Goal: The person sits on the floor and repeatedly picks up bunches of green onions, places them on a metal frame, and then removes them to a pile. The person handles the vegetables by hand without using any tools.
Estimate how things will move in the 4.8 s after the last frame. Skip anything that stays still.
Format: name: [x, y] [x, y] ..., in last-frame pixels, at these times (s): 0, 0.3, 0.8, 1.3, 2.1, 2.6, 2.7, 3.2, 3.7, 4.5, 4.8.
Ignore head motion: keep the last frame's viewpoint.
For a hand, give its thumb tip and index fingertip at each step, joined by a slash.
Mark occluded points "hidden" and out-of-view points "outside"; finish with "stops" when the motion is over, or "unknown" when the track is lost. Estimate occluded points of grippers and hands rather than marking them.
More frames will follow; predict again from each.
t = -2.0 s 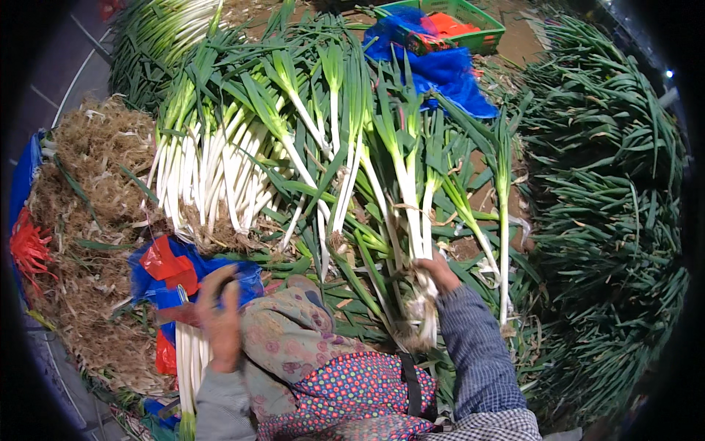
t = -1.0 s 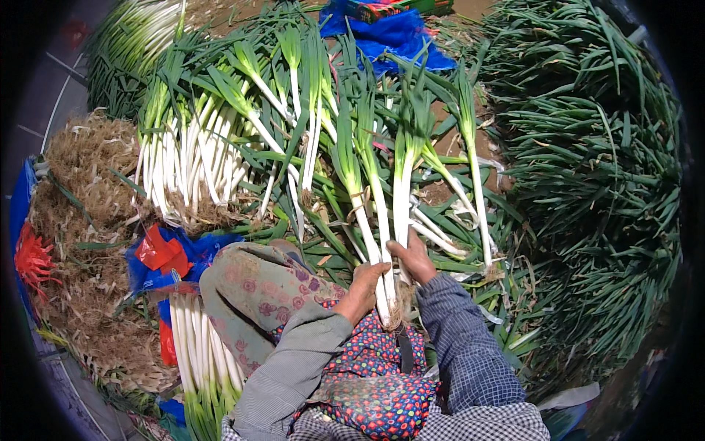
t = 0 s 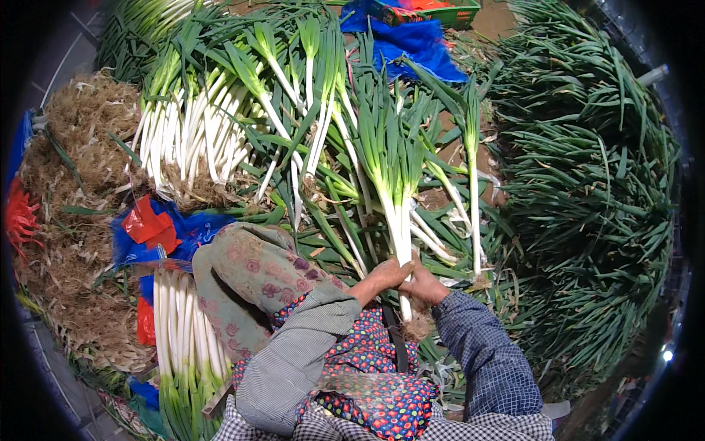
bunch of green onions: [395, 198] [389, 207] [150, 246] [172, 391] [166, 371] [168, 368] [169, 366] [180, 354] stops
left hand: [415, 264]/[405, 259] [401, 223]/[408, 238] [152, 243]/[177, 197] [185, 438]/[176, 412] [192, 347]/[162, 342] [192, 351]/[168, 345] [192, 351]/[171, 345] [190, 348]/[168, 333] [189, 323]/[171, 308] [179, 311]/[156, 296] [175, 310]/[154, 297]
right hand: [392, 285]/[402, 252] [398, 306]/[405, 263] [355, 328]/[313, 274] [184, 349]/[172, 352] [166, 278]/[153, 274] [167, 280]/[159, 281] [167, 278]/[161, 279] [180, 292]/[182, 281] [181, 301]/[176, 298] [317, 217]/[323, 205] [395, 286]/[404, 277]

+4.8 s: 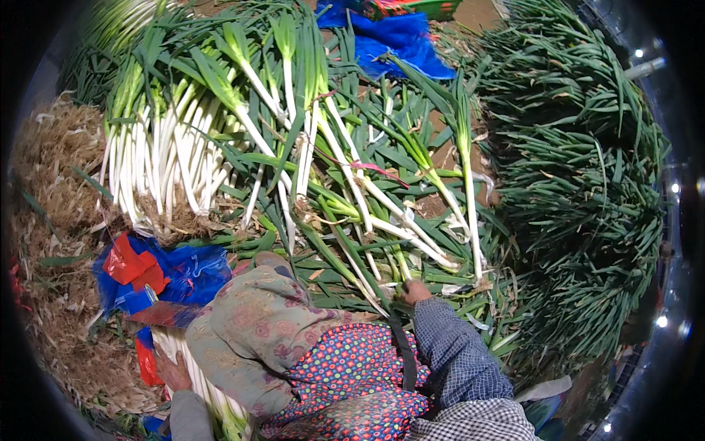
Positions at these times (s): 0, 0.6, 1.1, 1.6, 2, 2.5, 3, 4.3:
bunch of long thick green onions: hidden hidden hidden [187, 135] [184, 132] [185, 130] [185, 134] [293, 150]
left hand: [177, 354]/[153, 343] [174, 354]/[152, 342] [184, 358]/[154, 350] [194, 367]/[162, 355] [198, 370]/[165, 356] [197, 369]/[162, 354] [196, 369]/[160, 352] [186, 356]/[158, 349]
right hand: [398, 296]/[405, 286] [462, 256]/[478, 245] [418, 216]/[422, 208] [206, 192]/[218, 177] [186, 182]/[203, 174] [183, 168]/[195, 169] [184, 157]/[191, 162] [358, 240]/[365, 222]

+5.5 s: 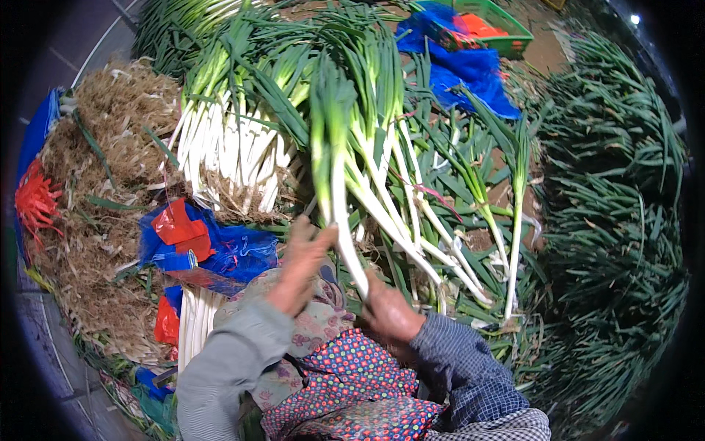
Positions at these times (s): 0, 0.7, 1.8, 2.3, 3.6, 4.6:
bunch of long thick green onions: [334, 182] [294, 200] [285, 203] [327, 225] [334, 237] [334, 237]
small bunch of green onions: [372, 182] [365, 185] [366, 190] [393, 199] [393, 248] [273, 279]
left hand: [326, 232]/[306, 221] [311, 224]/[308, 217] [309, 233]/[311, 227] [342, 228]/[340, 227] [396, 231]/[399, 233] [215, 235]/[229, 228]
right hand: [367, 303]/[370, 270] [381, 229]/[391, 210] [398, 235]/[407, 226] [439, 262]/[439, 247] [454, 375]/[458, 343] [428, 327]/[427, 306]

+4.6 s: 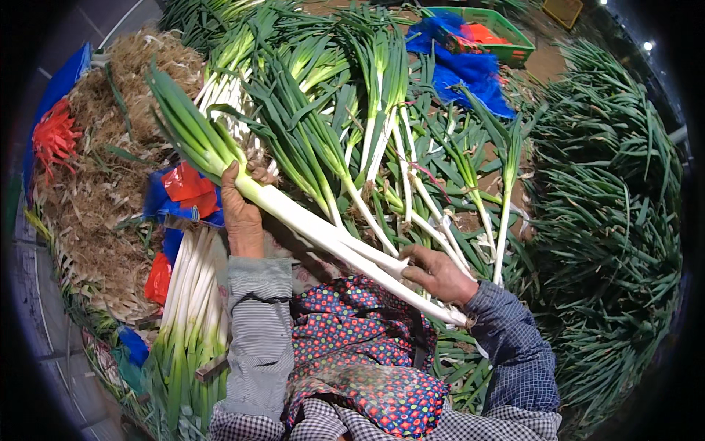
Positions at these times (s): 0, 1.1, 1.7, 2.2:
small bunch of green onions: [275, 204] [285, 155] [128, 328] [219, 368]
left hand: [232, 162]/[243, 161] [284, 145]/[279, 145] [107, 356]/[108, 333] [217, 383]/[221, 376]
right hand: [411, 268]/[411, 252] [437, 278]/[436, 242] [251, 213]/[234, 209] [242, 255]/[232, 257]

